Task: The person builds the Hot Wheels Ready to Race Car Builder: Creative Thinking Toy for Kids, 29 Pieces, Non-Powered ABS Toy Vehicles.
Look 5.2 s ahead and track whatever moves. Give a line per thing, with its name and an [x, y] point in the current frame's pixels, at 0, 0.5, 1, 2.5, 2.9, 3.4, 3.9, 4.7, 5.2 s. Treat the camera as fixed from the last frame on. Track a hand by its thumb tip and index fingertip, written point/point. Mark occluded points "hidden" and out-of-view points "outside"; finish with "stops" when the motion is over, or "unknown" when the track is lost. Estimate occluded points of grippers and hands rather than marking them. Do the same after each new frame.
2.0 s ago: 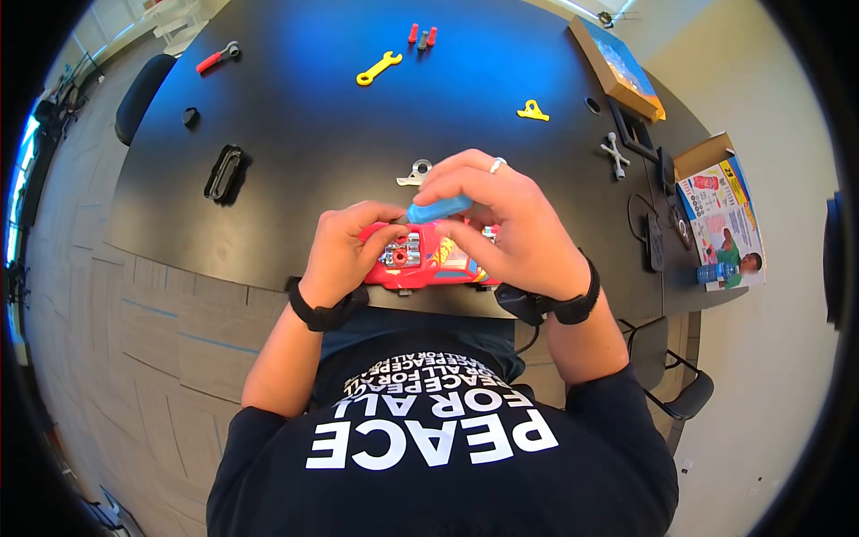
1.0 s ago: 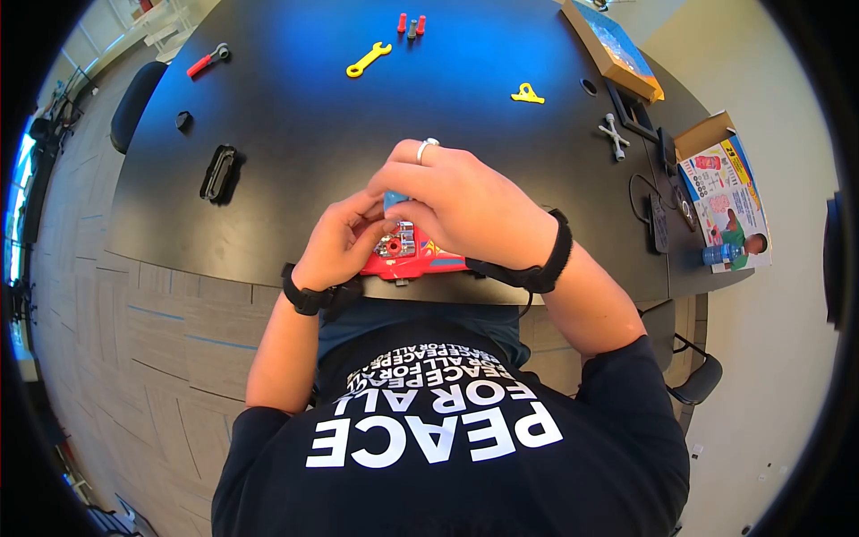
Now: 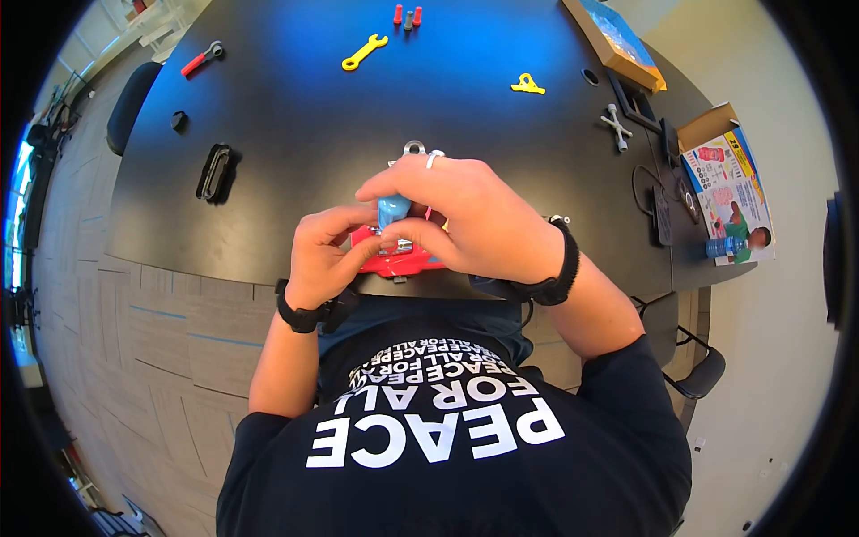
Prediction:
red toy car with yellow underside: [409, 251] [407, 258] [405, 255] [432, 210] [434, 195] [401, 198] [382, 230] [429, 240] [424, 247]
blue-handled toy screwdriver: [392, 211] [390, 230] [397, 217] [538, 232] [526, 232] [529, 233] [425, 154] [504, 145] [558, 160]
silver bumper piece with ring tab: [413, 150] [413, 150] [413, 150] [413, 150] [413, 150] [413, 150] [407, 156] [448, 163] [414, 172]
left hand: [385, 237]/[384, 211] [386, 241]/[390, 217] [386, 232]/[385, 187] [389, 209]/[391, 164] [389, 192]/[391, 150] [404, 235]/[431, 158] [385, 235]/[422, 207] [409, 251]/[418, 192] [416, 223]/[421, 203]
right hand: [390, 225]/[373, 190] [380, 251]/[388, 216] [391, 238]/[396, 198] [518, 228]/[519, 202] [509, 230]/[514, 203] [510, 226]/[515, 207] [430, 162]/[414, 141] [469, 164]/[485, 151] [519, 163]/[533, 139]

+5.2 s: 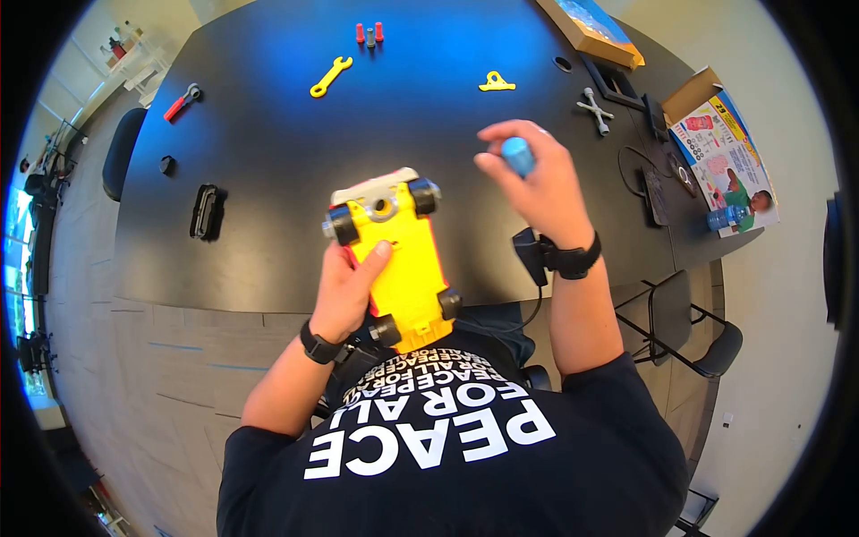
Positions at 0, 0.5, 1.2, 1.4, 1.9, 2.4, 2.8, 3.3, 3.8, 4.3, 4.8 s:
red toy car with yellow underside: [396, 263] [382, 262] [393, 262] [400, 267] [373, 247] stops
blue-handled toy screwdriver: [518, 157] [553, 208] [458, 188] [421, 194] [523, 273] [530, 325] [532, 344] [544, 316] [542, 321] [472, 294] [461, 291]
silver bumper piece with ring tab: [376, 192] [353, 194] [366, 192] [376, 195] [331, 181] [340, 177] stops
gray toy screw: hidden [534, 215] [409, 207] [440, 321] hidden hidden hidden hidden hidden hidden hidden
left hand: [384, 240]/[390, 220] [358, 232]/[371, 221] [378, 236]/[383, 216] [390, 240]/[390, 217] [343, 215]/[355, 204] [347, 217]/[354, 204] [348, 218]/[353, 205] [349, 218]/[355, 204] [353, 224]/[360, 204] stops
right hand: [477, 166]/[489, 140] [532, 211]/[545, 205] [416, 208]/[427, 202] [399, 197]/[415, 188] [504, 278]/[512, 285] [519, 328]/[521, 324] [521, 348]/[523, 346] [529, 313]/[535, 322] [528, 325]/[543, 324] [454, 307]/[454, 284] [439, 303]/[441, 285]

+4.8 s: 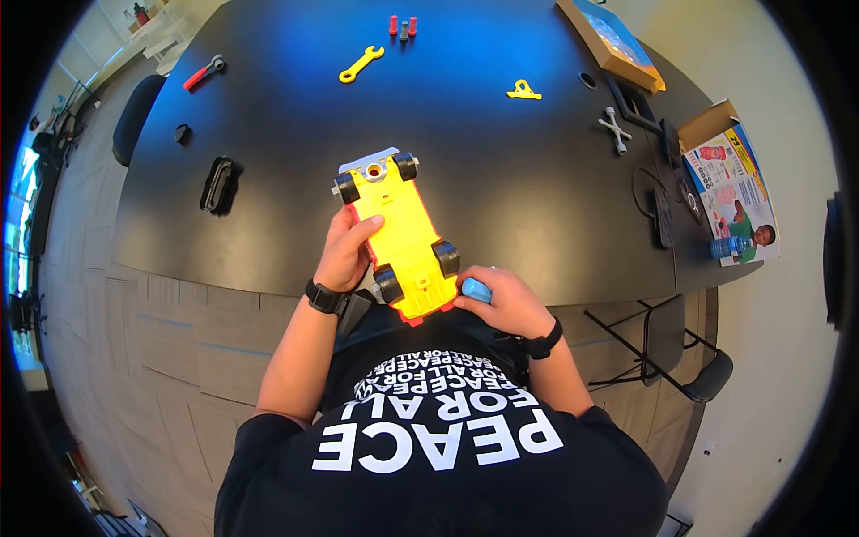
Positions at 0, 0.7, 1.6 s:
red toy car with yellow underside: [399, 238] [395, 223] [410, 204]
blue-handled toy screwdriver: [476, 290] [450, 252] [506, 216]
left hand: [379, 213]/[383, 188] [393, 219]/[382, 183] [429, 217]/[451, 179]
right hand: [454, 300]/[458, 282] [424, 257]/[426, 178] [481, 205]/[476, 209]

